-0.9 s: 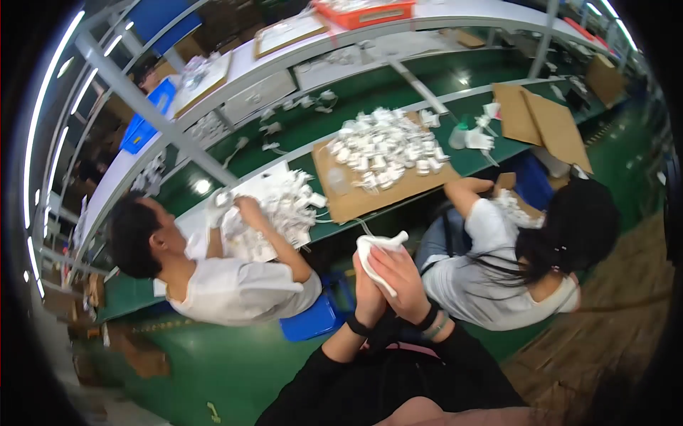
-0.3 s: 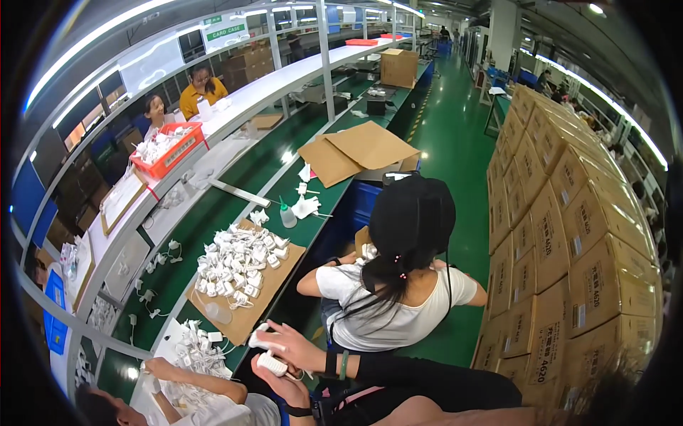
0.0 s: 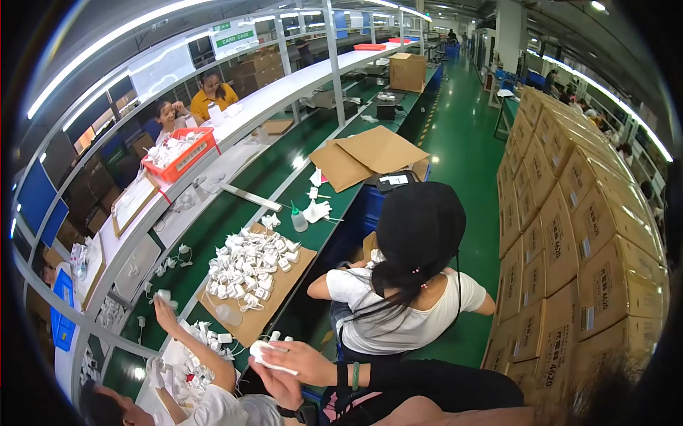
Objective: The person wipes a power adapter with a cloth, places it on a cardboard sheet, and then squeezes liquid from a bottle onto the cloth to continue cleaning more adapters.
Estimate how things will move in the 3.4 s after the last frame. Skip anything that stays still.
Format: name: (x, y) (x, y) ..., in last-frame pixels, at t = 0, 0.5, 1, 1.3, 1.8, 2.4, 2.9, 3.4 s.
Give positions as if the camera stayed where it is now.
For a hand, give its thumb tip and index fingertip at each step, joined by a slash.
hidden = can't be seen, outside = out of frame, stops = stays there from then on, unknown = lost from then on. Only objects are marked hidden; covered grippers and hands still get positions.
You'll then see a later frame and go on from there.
white power adapter: (261, 351) (269, 348) (287, 357) (272, 359) (295, 357) (277, 361) (262, 363) (287, 356)
white cloth glove rag: (273, 357) (278, 351) (289, 351) (305, 370) (301, 355) (292, 348) (318, 319) (319, 325)
left hand: (254, 365)/(256, 347) (273, 363)/(272, 346) (285, 362)/(278, 352) (264, 360)/(261, 352) (281, 358)/(290, 348) (277, 359)/(286, 351) (270, 355)/(268, 352) (265, 356)/(290, 343)
right hand: (282, 366)/(265, 349) (286, 364)/(270, 347) (291, 361)/(278, 344) (309, 368)/(298, 368) (307, 372)/(291, 357) (300, 369)/(284, 354) (332, 315)/(317, 312) (327, 340)/(317, 330)

